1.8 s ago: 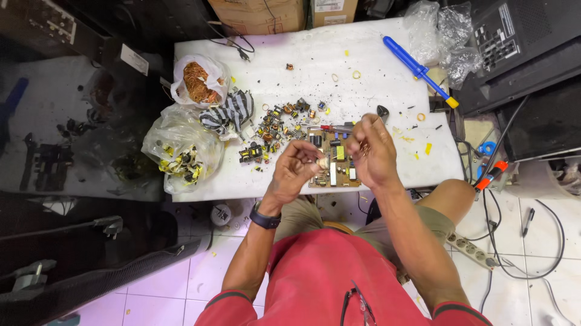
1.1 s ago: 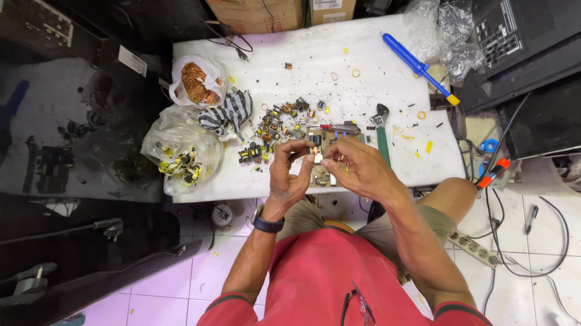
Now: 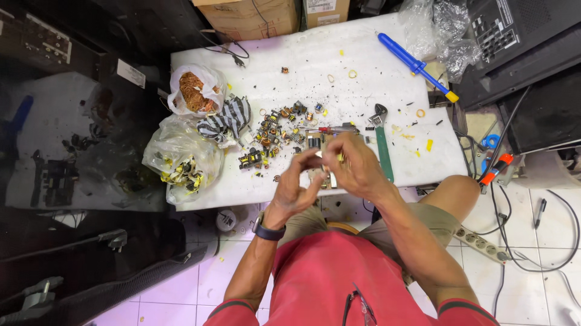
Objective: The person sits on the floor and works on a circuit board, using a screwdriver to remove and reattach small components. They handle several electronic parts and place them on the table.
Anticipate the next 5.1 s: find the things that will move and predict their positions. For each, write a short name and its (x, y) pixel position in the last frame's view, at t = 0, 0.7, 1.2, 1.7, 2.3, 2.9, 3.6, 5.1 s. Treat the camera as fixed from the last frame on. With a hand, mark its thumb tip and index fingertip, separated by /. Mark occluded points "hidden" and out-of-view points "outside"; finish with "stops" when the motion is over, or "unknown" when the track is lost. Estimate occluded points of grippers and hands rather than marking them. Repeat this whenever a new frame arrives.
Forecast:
small white copper-wound bobbin: (324, 168) (313, 165) (306, 153) (303, 156) (316, 173) (297, 160) (310, 170) (297, 157)
tangled bundle of copper wire: (342, 158) (357, 141) (332, 162) (334, 169) (343, 151) (338, 175) (335, 158) (335, 152)
left hand: (322, 173)/(317, 150) (311, 169)/(299, 153) (304, 159)/(291, 149) (302, 163)/(293, 152) (315, 178)/(307, 167) (295, 166)/(285, 156) (308, 177)/(299, 166) (280, 153)/(292, 137)
right hand: (324, 154)/(327, 154) (346, 133)/(344, 138) (317, 166)/(317, 158) (313, 171)/(314, 169) (322, 150)/(321, 148) (316, 173)/(305, 167) (319, 153)/(314, 153) (374, 133)/(327, 146)

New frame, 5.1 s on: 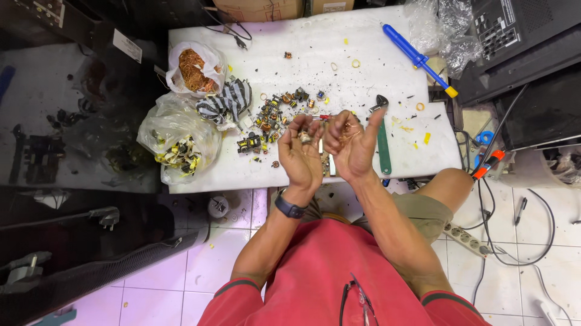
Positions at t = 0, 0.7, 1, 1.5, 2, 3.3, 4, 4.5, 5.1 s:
small white copper-wound bobbin: (305, 138) (313, 127) (314, 135) (314, 145) hidden (337, 124) (345, 122) (351, 128) (366, 138)
tangled bundle of copper wire: (346, 132) (325, 139) (315, 136) (304, 140) (301, 131) (189, 60) (189, 60) hidden hidden
left hand: (288, 132)/(301, 117) (302, 137)/(320, 103) (326, 131)/(314, 97) (289, 128)/(307, 124) (280, 120)/(304, 123) (186, 60)/(185, 52) (202, 77)/(189, 69) (269, 81)/(271, 71) (361, 139)/(365, 123)
right hand: (387, 114)/(338, 125) (338, 133)/(322, 118) (330, 139)/(320, 122) (314, 144)/(312, 129) (316, 138)/(318, 124) (341, 128)/(343, 123) (348, 125)/(351, 121) (352, 133)/(355, 122) (368, 145)/(373, 135)

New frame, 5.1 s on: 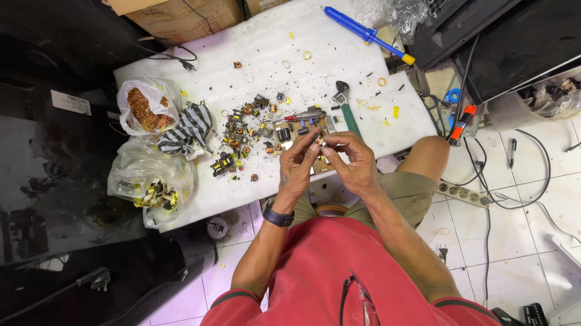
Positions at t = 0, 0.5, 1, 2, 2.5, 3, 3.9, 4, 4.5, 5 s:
small white copper-wound bobbin: (320, 142) (315, 147) (312, 158) (314, 166) (291, 156) (278, 147) (286, 150) (287, 150) (289, 152) (300, 159)
small red-handled screwdriver: (294, 118) (294, 118) (294, 118) (294, 118) (288, 116) (316, 149) (317, 158) (317, 158) (320, 160) (314, 165)
left hand: (316, 144)/(316, 126) (313, 152)/(312, 135) (307, 160)/(309, 145) (312, 168)/(316, 153) (284, 158)/(291, 141) (274, 151)/(280, 137) (284, 153)/(289, 136) (284, 153)/(290, 135) (287, 155)/(289, 134) (302, 157)/(309, 162)
right hand: (323, 149)/(327, 137) (322, 145)/(320, 140) (316, 155)/(314, 150) (321, 144)/(319, 142) (295, 121)/(293, 114) (316, 154)/(311, 144) (326, 163)/(318, 157) (326, 163)/(319, 157) (328, 162)/(319, 159) (313, 161)/(319, 180)

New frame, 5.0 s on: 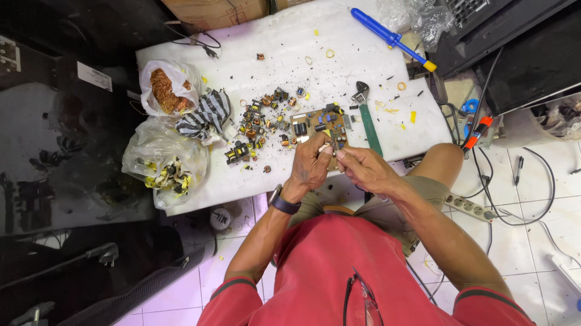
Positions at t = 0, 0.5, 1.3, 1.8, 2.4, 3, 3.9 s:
small white copper-wound bobbin: (325, 149) (322, 154) (333, 140) (311, 139) (338, 154) (340, 153) (318, 129)
small red-handled screwdriver: (339, 155) (348, 150) (363, 143) (356, 143) (361, 137) (363, 127) (358, 111)
left hand: (328, 147)/(333, 152) (306, 146)/(327, 166) (332, 145)/(327, 127) (305, 138)/(319, 132) (343, 157)/(340, 145) (346, 157)/(349, 140) (309, 124)/(302, 127)
right hand: (339, 151)/(343, 171) (360, 135)/(355, 153) (343, 136)/(346, 129) (335, 137)/(339, 134) (339, 136)/(342, 134) (338, 123)/(342, 120) (321, 136)/(319, 124)

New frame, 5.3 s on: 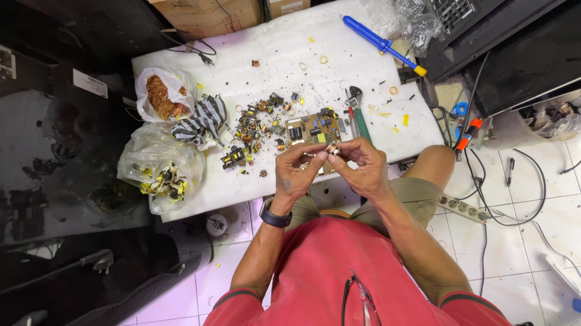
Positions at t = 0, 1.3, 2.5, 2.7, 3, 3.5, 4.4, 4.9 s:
small white copper-wound bobbin: (332, 150) (344, 150) (333, 166) (333, 170) (332, 162) (319, 174) (337, 158) (336, 165)
thin strand of copper wire: (313, 155) (327, 156) (329, 153) (325, 152) (313, 149) (311, 156) (309, 147) (314, 166)
left hand: (328, 154)/(324, 144) (330, 161)/(335, 155) (328, 146)/(338, 134) (316, 143)/(323, 132) (301, 143)/(305, 139) (308, 144)/(308, 136) (309, 145)/(309, 137) (323, 171)/(321, 171)
right hand: (330, 157)/(337, 147) (344, 154)/(345, 146) (334, 180)/(334, 176) (331, 179)/(335, 176) (326, 169)/(335, 148) (317, 173)/(317, 169) (331, 163)/(331, 151) (322, 170)/(324, 155)

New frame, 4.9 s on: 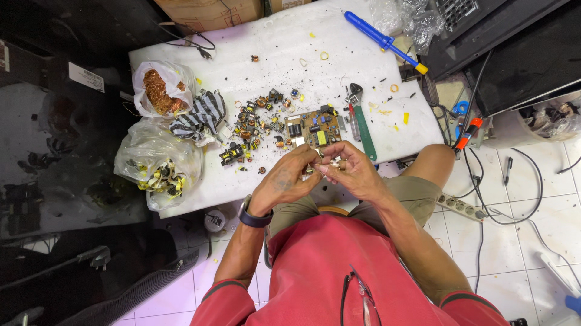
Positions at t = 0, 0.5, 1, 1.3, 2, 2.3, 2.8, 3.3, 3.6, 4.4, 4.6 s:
small white copper-wound bobbin: (336, 164) (345, 159) (344, 156) (335, 155) (345, 160) (341, 156) (339, 154) (338, 160) (337, 157) (340, 164) (339, 164)
thin strand of copper wire: (313, 165) (307, 164) (306, 163) (301, 154) (291, 145) (293, 140) (299, 133) (300, 140) (306, 147) (320, 165) (317, 166)
left hand: (322, 171)/(320, 170) (320, 163)/(317, 162) (309, 160)/(309, 165) (299, 157)/(297, 162) (285, 149)/(281, 153) (285, 132)/(286, 134) (293, 126)/(296, 119) (289, 125)/(306, 131) (324, 137)/(328, 142) (322, 164)/(317, 170) (321, 166)/(317, 171)
right hand: (322, 169)/(323, 154) (327, 167)/(328, 144) (330, 166)/(329, 142) (329, 180)/(327, 143) (331, 168)/(330, 163) (326, 159)/(326, 147) (326, 153)/(327, 145) (321, 162)/(322, 150) (325, 159)/(328, 147) (327, 182)/(326, 145) (328, 176)/(330, 157)

